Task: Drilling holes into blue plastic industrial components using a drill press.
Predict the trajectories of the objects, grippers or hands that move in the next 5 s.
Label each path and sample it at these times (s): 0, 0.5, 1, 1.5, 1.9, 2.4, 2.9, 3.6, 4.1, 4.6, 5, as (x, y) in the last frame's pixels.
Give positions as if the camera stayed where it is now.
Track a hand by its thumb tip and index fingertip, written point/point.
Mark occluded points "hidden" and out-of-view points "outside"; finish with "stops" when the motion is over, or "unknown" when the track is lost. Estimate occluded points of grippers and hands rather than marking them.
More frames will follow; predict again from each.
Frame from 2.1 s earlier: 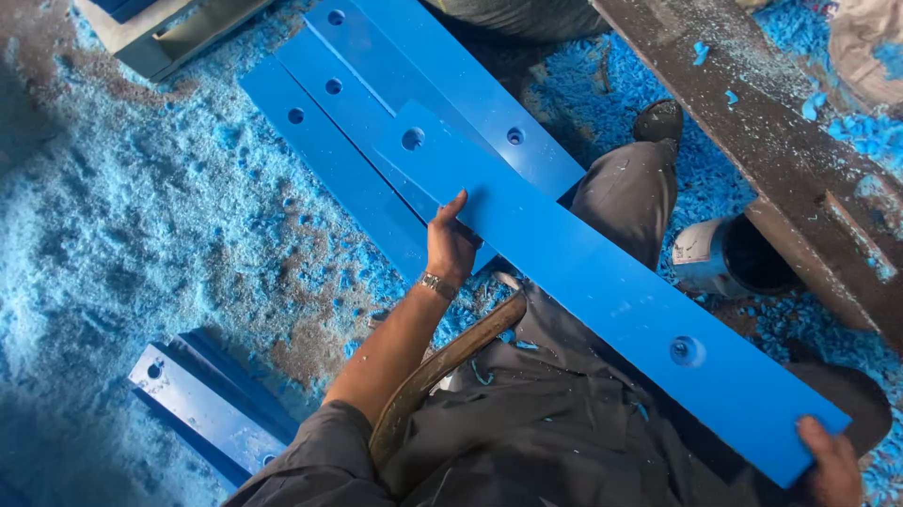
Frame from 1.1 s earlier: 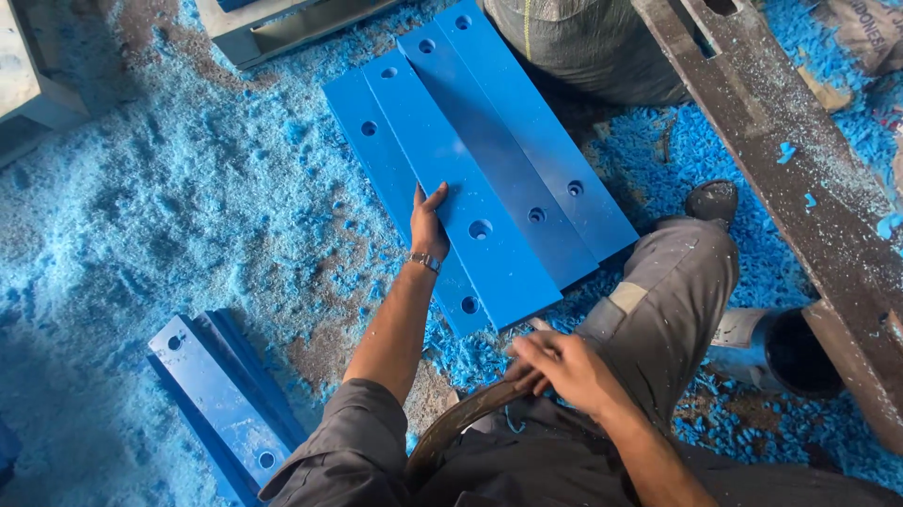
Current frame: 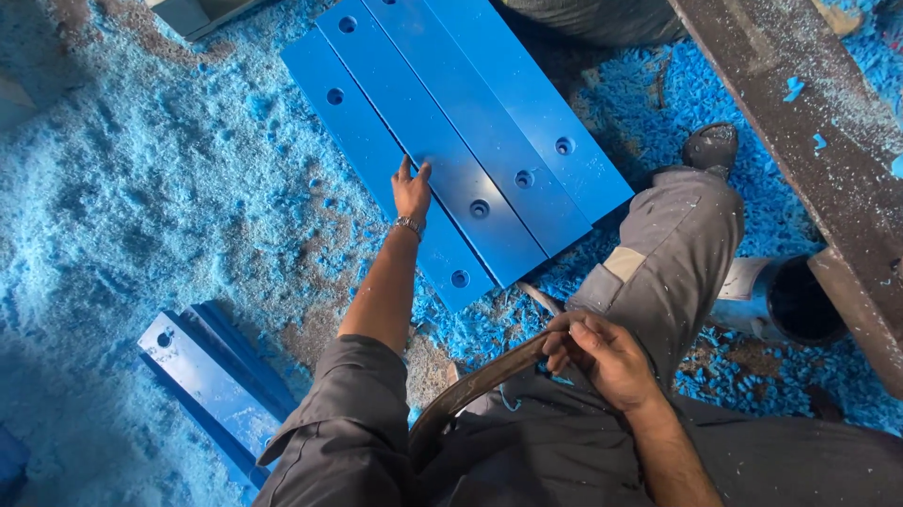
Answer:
blue plastic plank with two holes: (430, 141) (435, 111) stops
blue plastic plank with two holes: hidden hidden outside outside outside outside outside outside outside outside (751, 297)
left hand: (427, 164)/(404, 155) (497, 162)/(491, 150) outside outside outside outside outside outside outside (652, 263)/(658, 246) (479, 110)/(481, 105)
right hand: (582, 327)/(554, 327) (604, 357)/(591, 344) outside outside outside outside outside outside outside outside (724, 354)/(709, 338)

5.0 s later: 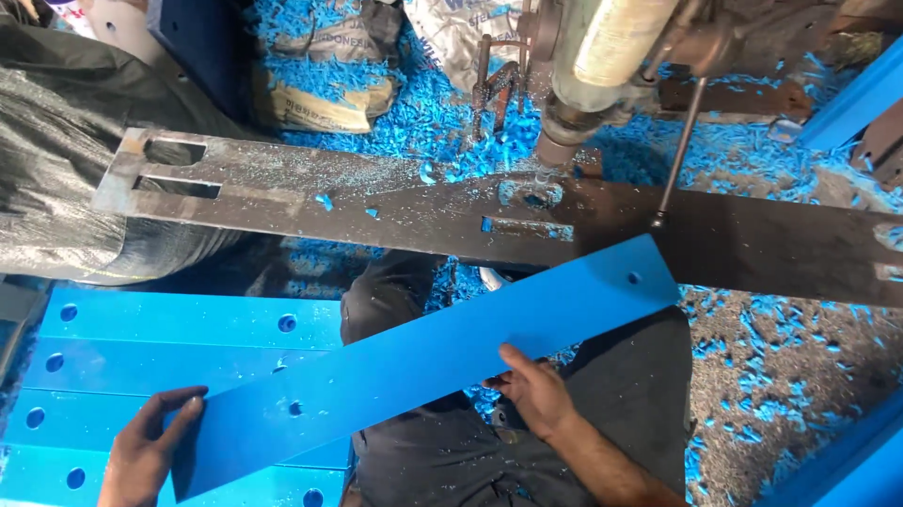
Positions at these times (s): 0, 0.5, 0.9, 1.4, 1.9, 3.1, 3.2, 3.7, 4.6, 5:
blue plastic plank with two holes: (423, 363) (424, 326) (434, 313) (431, 312) (416, 298) (390, 340) stops
drill press spoked metal feed handle: (689, 127) (689, 127) (689, 127) (688, 83) (697, 96) (726, 122) (719, 122) (701, 115) (662, 101) (728, 105)
left hand: (195, 406)/(199, 395) (473, 369)/(457, 296) (496, 355)/(491, 277) (498, 344)/(497, 260) (485, 301)/(474, 226) (528, 265)/(506, 193) stops
right hand: (511, 350)/(499, 345) (544, 375)/(536, 364) (748, 48)/outside (653, 128)/(654, 155) (667, 138)/(671, 174) (672, 92)/(677, 88) (685, 84)/(684, 80) unknown

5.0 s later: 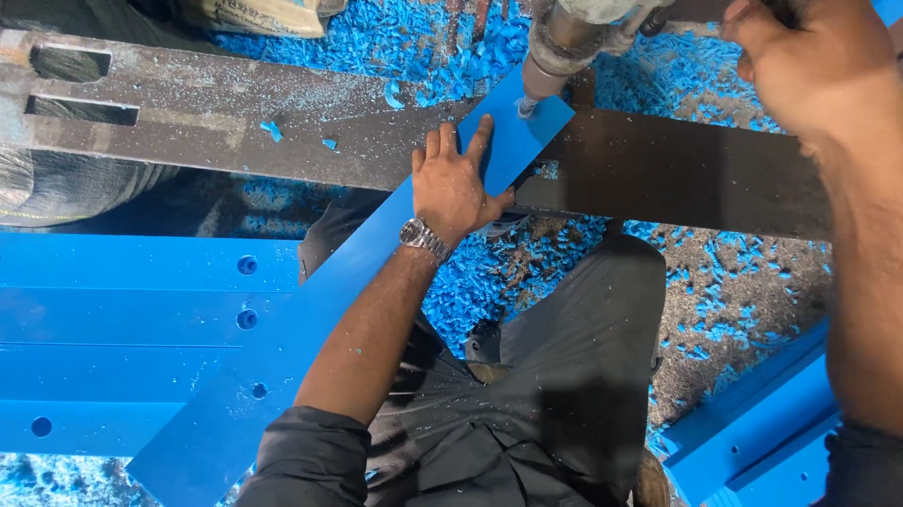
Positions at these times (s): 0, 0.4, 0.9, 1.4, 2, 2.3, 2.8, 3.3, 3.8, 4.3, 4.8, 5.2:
drill press spoked metal feed handle: (776, 14) (757, 21) (754, 21) (759, 25) (740, 28) (743, 28) (733, 31) (737, 28) (734, 28) (729, 35) stops
left hand: (509, 200)/(486, 115) (509, 198)/(486, 114) (510, 200)/(487, 113) (510, 199)/(487, 113) (508, 200)/(478, 112) (509, 203)/(448, 121) (506, 203)/(443, 137) stops
right hand: (742, 12)/(735, 27) (727, 3)/(726, 33) (724, 10)/(731, 15) (726, 15)/(725, 31) (715, 15)/(716, 24) (718, 35)/(710, 47) (699, 36)/(693, 74) (699, 40)/(687, 74) (698, 40)/(686, 70) (697, 30)/(681, 70) (694, 26)/(676, 63) (696, 26)/(676, 53)

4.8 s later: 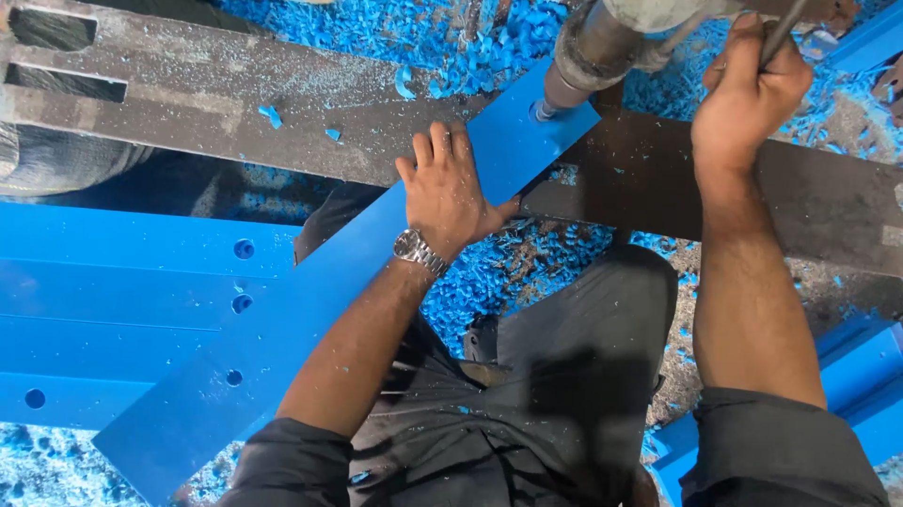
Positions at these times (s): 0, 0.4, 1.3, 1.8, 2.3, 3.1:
drill press spoked metal feed handle: (783, 28) (782, 28) (772, 19) (766, 13) (762, 10) (764, 20)
right hand: (752, 19)/(725, 59) (754, 19)/(726, 47) (750, 11)/(718, 51) (746, 5)/(721, 34) (735, 0)/(713, 31) (735, 5)/outside

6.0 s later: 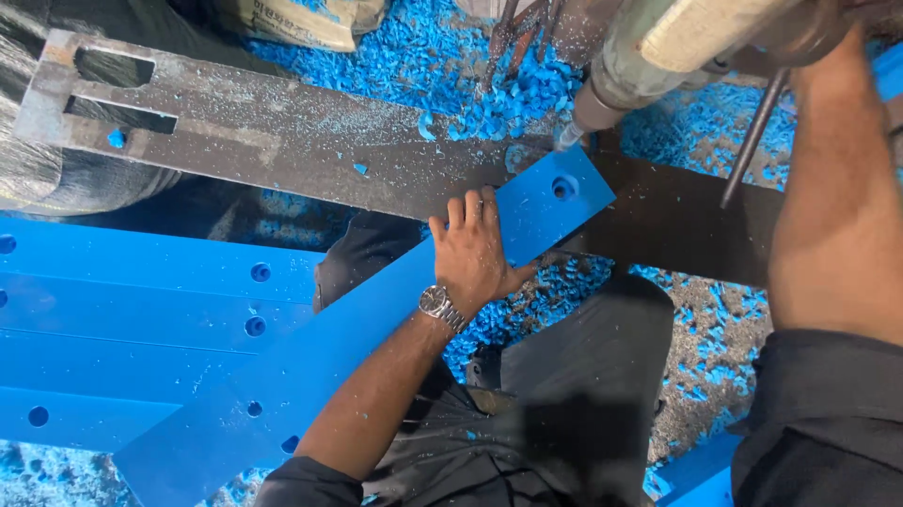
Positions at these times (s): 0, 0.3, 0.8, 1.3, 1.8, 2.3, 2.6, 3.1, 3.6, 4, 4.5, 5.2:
blue plastic plank with two holes: (367, 327) (369, 344) (447, 349) (438, 331) (438, 330) (458, 344) (449, 338) (304, 296) (629, 408) (542, 346) (401, 310) (396, 292)
left hand: (533, 277)/(483, 191) (534, 335)/(513, 243) (605, 435)/(613, 339) (568, 316)/(559, 294) (586, 455)/(625, 412) (245, 354)/(213, 322) (195, 398)/(197, 393) (339, 395)/(339, 375) (559, 430)/(574, 443) (448, 411)/(488, 346) (367, 384)/(371, 301) (422, 335)/(414, 257)

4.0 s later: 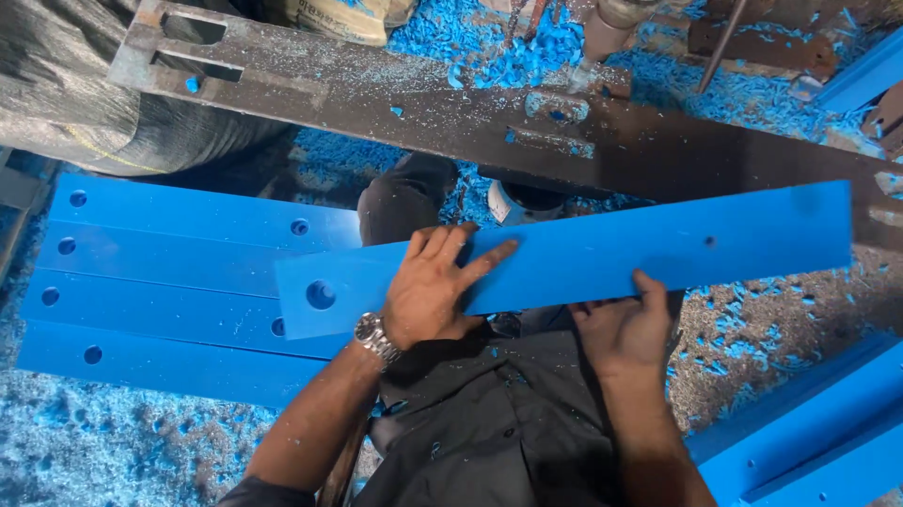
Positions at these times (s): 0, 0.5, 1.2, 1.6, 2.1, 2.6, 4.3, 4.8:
blue plastic plank with two holes: (564, 262) (437, 233) (432, 216) (435, 215) (437, 201) (444, 204) stops
drill press spoked metal feed handle: (722, 42) (722, 42) (722, 42) (746, 19) (750, 21) (750, 17) hidden hidden
left hand: (478, 321)/(517, 244) (403, 302)/(412, 219) (454, 260)/(450, 182) (486, 241)/(474, 162) (516, 192)/(502, 118) (532, 192)/(525, 117) (536, 194)/(530, 116) (538, 192)/(532, 115)
right hand: (640, 271)/(607, 251) (517, 244)/(505, 252) (770, 54)/(764, 46) (731, 79)/(694, 111) (733, 89)/(697, 106) (727, 84)/(702, 88) unknown

